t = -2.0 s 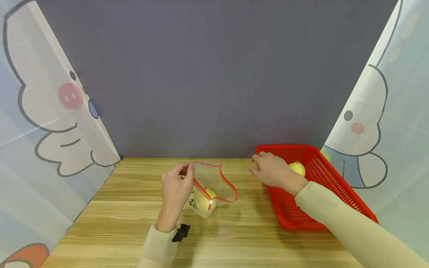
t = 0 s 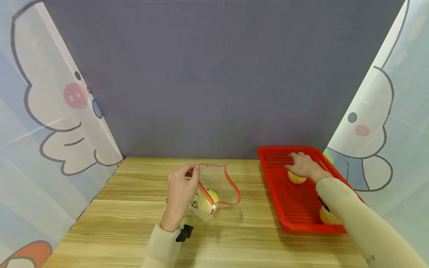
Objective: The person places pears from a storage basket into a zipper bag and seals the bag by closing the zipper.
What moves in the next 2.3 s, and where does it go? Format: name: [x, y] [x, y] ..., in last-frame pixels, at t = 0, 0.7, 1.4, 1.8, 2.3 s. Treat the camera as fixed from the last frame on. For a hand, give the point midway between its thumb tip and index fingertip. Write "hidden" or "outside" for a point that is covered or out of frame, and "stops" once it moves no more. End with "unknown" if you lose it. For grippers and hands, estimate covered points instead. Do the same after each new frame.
right hand: [291, 163] [295, 171] [296, 174] [293, 178] [293, 181]

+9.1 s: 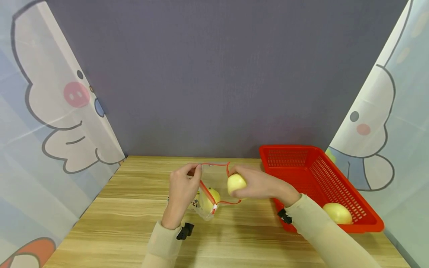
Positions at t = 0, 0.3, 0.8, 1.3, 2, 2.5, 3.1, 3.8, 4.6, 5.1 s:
yellow pear: [238, 185] [235, 186] [227, 188] [214, 190] [211, 187] stops
right hand: [231, 190] [229, 191] [218, 193] [219, 181] [224, 191] [231, 195] [255, 188] [284, 184] [307, 196] [317, 208]

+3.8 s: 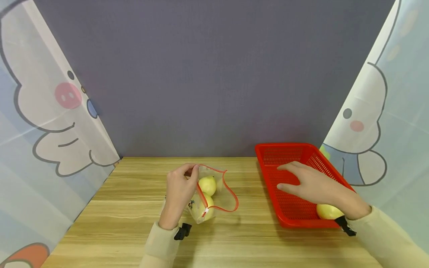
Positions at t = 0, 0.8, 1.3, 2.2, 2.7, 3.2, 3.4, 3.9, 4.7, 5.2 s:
large yellow pear: [330, 211] [330, 211] [330, 211] [327, 210] [323, 207] [319, 205] [317, 204] [315, 196] [308, 185] [302, 181]
right hand: [279, 181] [302, 193] [312, 204] [320, 214] unknown

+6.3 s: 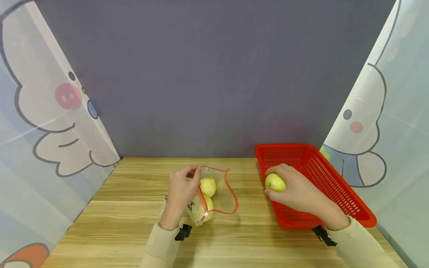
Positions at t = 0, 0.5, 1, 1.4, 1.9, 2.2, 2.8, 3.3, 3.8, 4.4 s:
large yellow pear: [277, 184] [263, 185] [250, 187] [241, 189] [230, 192] [224, 192] [221, 191] [219, 192] [220, 203] [223, 203]
right hand: [268, 188] [253, 189] [240, 191] [231, 193] [219, 196] [213, 197] [209, 195] [208, 196] [211, 201] [221, 187]

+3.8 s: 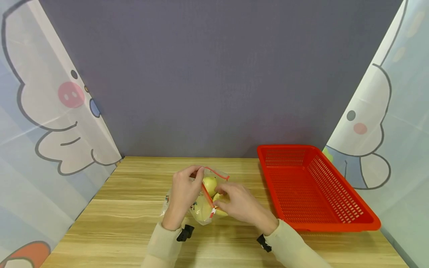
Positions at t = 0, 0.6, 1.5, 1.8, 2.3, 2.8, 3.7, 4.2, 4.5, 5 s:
clear zipper bag with red seal: [204, 197] [208, 198] [208, 198] [208, 198] [209, 196] [205, 191] [207, 193] [204, 193] [205, 192] [209, 180]
yellow pear: [201, 209] [201, 209] [201, 209] [201, 209] [201, 209] [180, 198] [179, 196] [178, 195] [178, 195] [193, 199]
yellow pear: [209, 185] [209, 185] [209, 185] [209, 185] [209, 185] [199, 181] [197, 180] [197, 180] [197, 180] [197, 188]
large yellow pear: [222, 204] [226, 203] [226, 203] [226, 203] [222, 205] [206, 204] [211, 207] [211, 207] [210, 206] [215, 187]
left hand: [203, 172] [204, 172] [204, 172] [204, 172] [204, 171] [198, 159] [197, 201] [199, 235] [193, 222] [182, 187]
right hand: [213, 201] [223, 187] [226, 188] [227, 188] [230, 179] [227, 170] [227, 169] [227, 169] [231, 168] [239, 165]

